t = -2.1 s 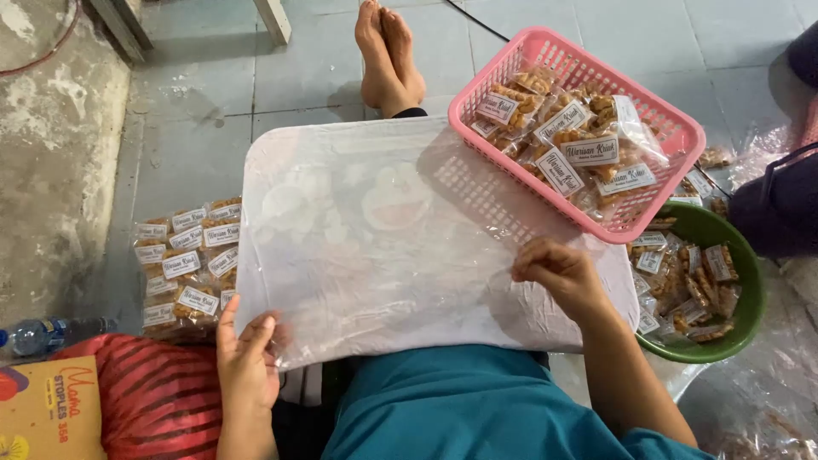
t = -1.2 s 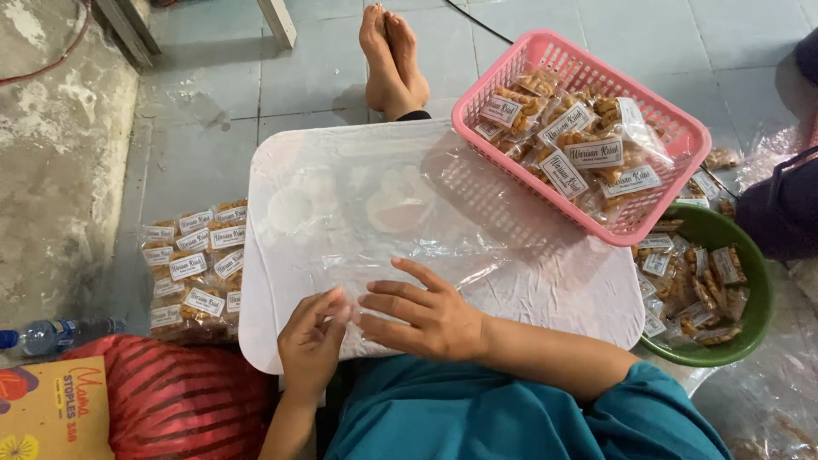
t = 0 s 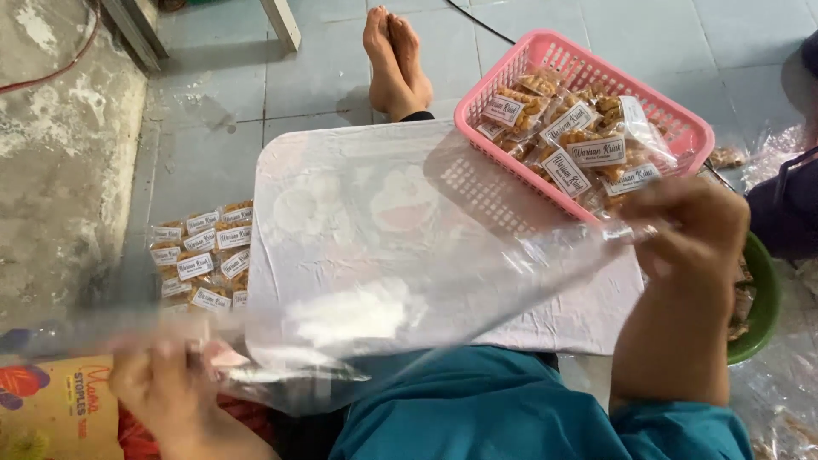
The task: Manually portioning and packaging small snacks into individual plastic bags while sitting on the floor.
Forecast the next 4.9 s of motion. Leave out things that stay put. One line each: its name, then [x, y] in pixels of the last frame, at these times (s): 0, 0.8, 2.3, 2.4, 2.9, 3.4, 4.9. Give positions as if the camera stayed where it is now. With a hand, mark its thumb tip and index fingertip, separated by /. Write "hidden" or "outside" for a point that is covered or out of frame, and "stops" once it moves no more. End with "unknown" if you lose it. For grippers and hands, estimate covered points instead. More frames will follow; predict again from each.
large clear plastic bag: [377, 313] [352, 237] [365, 237] [366, 234] [372, 259] [364, 237] [353, 246]
left hand: [170, 360]/[190, 334] [220, 264]/[239, 269] [240, 235]/[244, 221] [241, 239]/[243, 220] [201, 273]/[225, 246] [225, 238]/[231, 242] [244, 292]/[211, 268]
right hand: [635, 241]/[636, 206] [471, 196]/[472, 145] [487, 240]/[484, 239] [482, 243]/[480, 243] [508, 251]/[501, 250] [510, 214]/[505, 218] [482, 232]/[489, 204]

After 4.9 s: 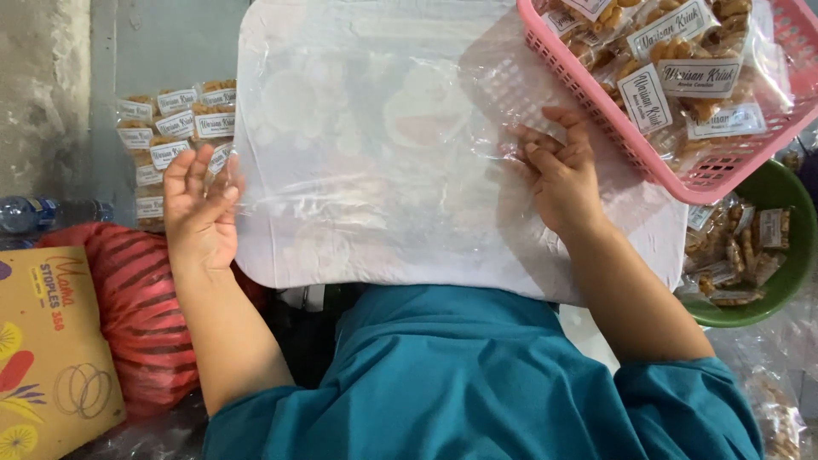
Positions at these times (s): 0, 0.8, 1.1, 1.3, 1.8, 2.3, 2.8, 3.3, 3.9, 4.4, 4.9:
small labelled snack packet: hidden hidden hidden hidden hidden [746, 28] outside [512, 141] [492, 152] [480, 135] [475, 129]
left hand: [235, 187]/[191, 153] [475, 181]/[471, 123] [454, 164]/[457, 115] [488, 187]/[472, 128] [492, 199]/[481, 136] [493, 196]/[483, 136] [492, 199]/[483, 137] [502, 149]/[515, 108] [475, 153]/[482, 136] [499, 168]/[483, 129] [482, 151]/[458, 95]
right hand: [531, 147]/[549, 110] [496, 164]/[503, 122] [501, 158]/[508, 119] [523, 158]/[533, 125] [729, 87]/[733, 68] [723, 59]/outside outside [501, 177]/[511, 180] [516, 87]/[508, 90] [488, 132]/[499, 66] [473, 152]/[487, 82]

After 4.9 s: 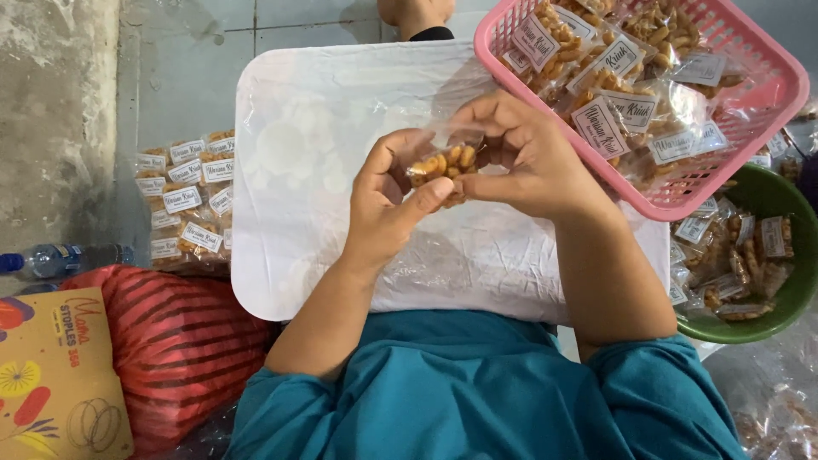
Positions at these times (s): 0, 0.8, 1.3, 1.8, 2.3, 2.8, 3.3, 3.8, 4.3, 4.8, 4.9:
small labelled snack packet: [445, 166] [439, 181] [441, 164] [425, 171] [452, 195] [454, 193] [455, 200] [451, 204] [448, 208] [433, 214] [434, 217]
left hand: [451, 186]/[427, 138] [432, 163]/[433, 150] [440, 180]/[419, 144] [427, 189]/[415, 157] [460, 216]/[447, 181] [468, 227]/[463, 199] [475, 234]/[465, 200] [438, 186]/[443, 198] [430, 179]/[431, 199] [415, 178]/[429, 182] [414, 177]/[427, 177]
right hand: [445, 186]/[452, 125] [439, 198]/[444, 131] [451, 187]/[452, 118] [478, 177]/[471, 98] [437, 175]/[422, 149] [435, 168]/[416, 141] [436, 168]/[417, 140] [431, 174]/[413, 138] [429, 175]/[413, 145] [425, 192]/[411, 178] [424, 193]/[412, 179]

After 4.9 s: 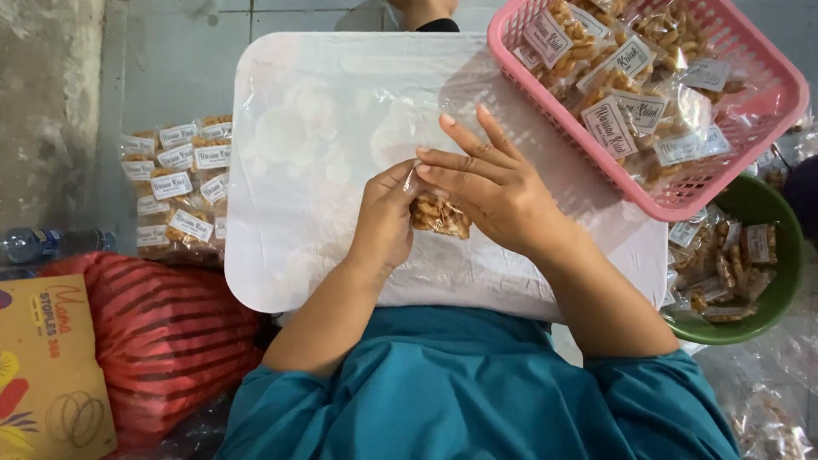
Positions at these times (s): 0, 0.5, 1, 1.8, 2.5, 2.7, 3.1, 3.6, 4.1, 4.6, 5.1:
small labelled snack packet: [441, 211] [454, 200] [458, 204] [457, 211] [451, 215] [449, 218] [445, 220] [428, 212] [469, 171] [457, 177] [443, 163]
left hand: [421, 169]/[434, 170] [441, 177]/[449, 171] [442, 173]/[450, 170] [449, 185]/[459, 183] [444, 197]/[449, 198] [441, 189]/[448, 198] [430, 191]/[437, 199] [415, 184]/[421, 190] [450, 199]/[443, 179] [470, 197]/[452, 176] [447, 180]/[428, 170]
right hand: [433, 187]/[421, 172] [468, 179]/[468, 157] [474, 171]/[473, 160] [460, 190]/[453, 155] [458, 185]/[443, 170] [456, 189]/[439, 175] [447, 194]/[433, 186] [415, 238]/[419, 179] [489, 156]/[469, 145] [478, 155]/[473, 142] [454, 180]/[469, 131]

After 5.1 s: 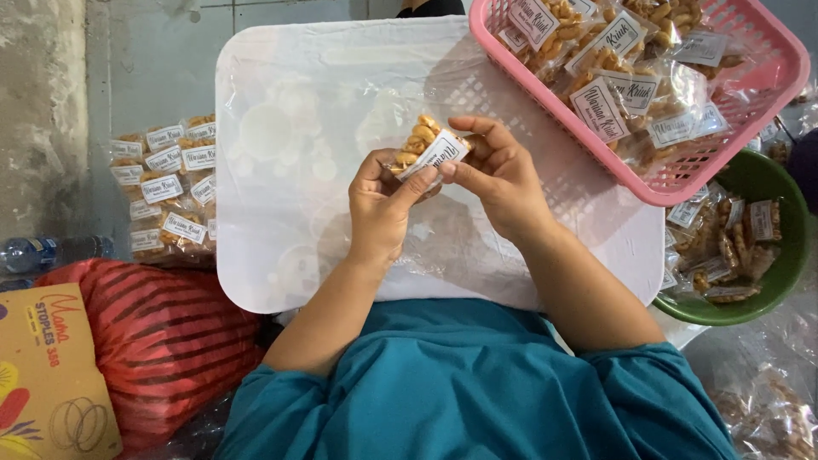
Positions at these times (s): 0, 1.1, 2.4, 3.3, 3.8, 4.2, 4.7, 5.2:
large clear plastic bag: [343, 169] [349, 168] [341, 176] [352, 181] [348, 166] [356, 156] [356, 160] [353, 165]
small labelled snack packet: [428, 153] [488, 191] [322, 117] [292, 70] [284, 59] [278, 63] [283, 72] [283, 72]
small labelled snack packet: hidden hidden hidden hidden hidden hidden [575, 14] [457, 104]
left hand: [433, 170]/[413, 160] [465, 197]/[476, 157] [471, 200]/[483, 153] [322, 112]/[297, 75] [330, 118]/[295, 84] [339, 120]/[294, 83] [372, 139]/[335, 91] [433, 153]/[441, 122]
right hand: [440, 169]/[453, 119] [502, 201]/[495, 179] [364, 186]/[343, 137] [320, 140]/[308, 94] [346, 153]/[331, 109] [544, 147]/[519, 132] [557, 44]/outside [513, 96]/[508, 102]

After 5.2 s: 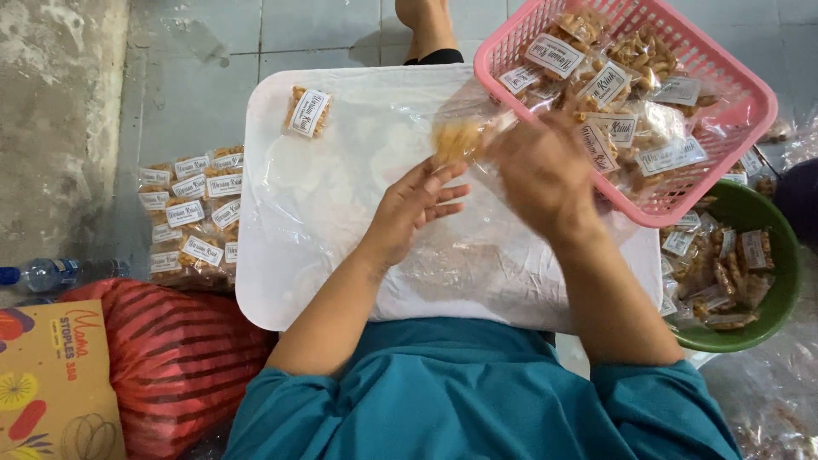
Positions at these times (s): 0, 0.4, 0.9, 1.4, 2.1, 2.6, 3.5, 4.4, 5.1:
small labelled snack packet: [458, 141] [437, 171] [454, 181] [451, 192] [464, 212] [463, 218] [456, 218] [454, 229] [456, 229]
left hand: [436, 183]/[444, 157] [434, 194]/[422, 166] [449, 204]/[434, 183] [464, 216]/[447, 193] [474, 245]/[467, 222] [480, 236]/[476, 220] [451, 203]/[438, 191] [441, 203]/[435, 197] [439, 203]/[437, 190]
right hand: [507, 134]/[502, 139] [466, 193]/[496, 156] [470, 180]/[491, 123] [462, 182]/[473, 156] [467, 179]/[465, 174] [451, 194]/[449, 187] [462, 184]/[454, 180] [460, 200]/[457, 188] [465, 196]/[462, 184]

